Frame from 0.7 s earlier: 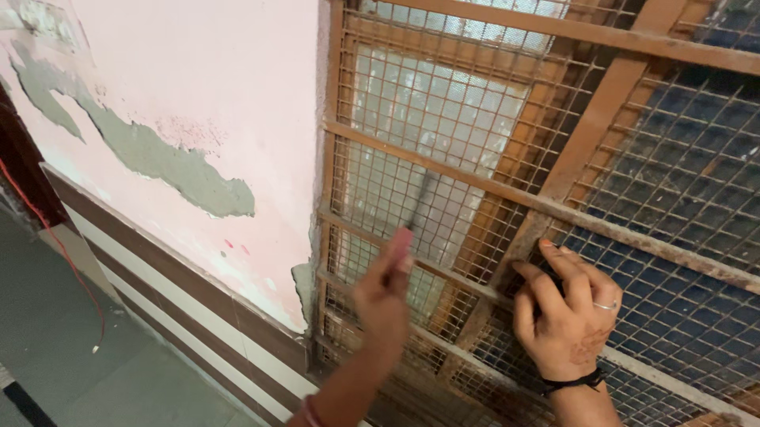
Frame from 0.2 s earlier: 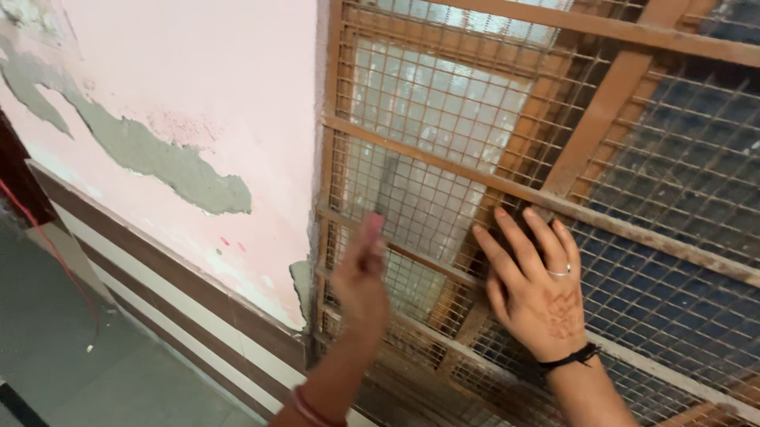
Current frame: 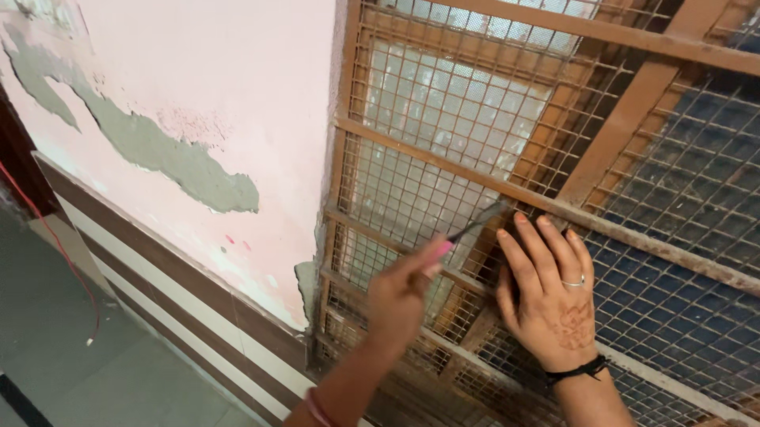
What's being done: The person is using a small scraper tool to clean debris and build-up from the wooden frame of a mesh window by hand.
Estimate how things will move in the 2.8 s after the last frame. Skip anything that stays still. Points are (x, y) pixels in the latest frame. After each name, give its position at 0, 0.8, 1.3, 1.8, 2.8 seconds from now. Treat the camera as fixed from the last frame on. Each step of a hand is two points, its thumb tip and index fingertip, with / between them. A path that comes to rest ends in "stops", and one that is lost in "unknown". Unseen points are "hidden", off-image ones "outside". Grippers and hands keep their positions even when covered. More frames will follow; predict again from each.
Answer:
small pink-handled brush-like scraper with dark gray head: (451, 241) (392, 212) (333, 161) (331, 183) (324, 185)
left hand: (427, 268)/(439, 250) (378, 239)/(391, 223) (324, 213)/(322, 178) (315, 233)/(320, 198) (308, 224)/(317, 187)

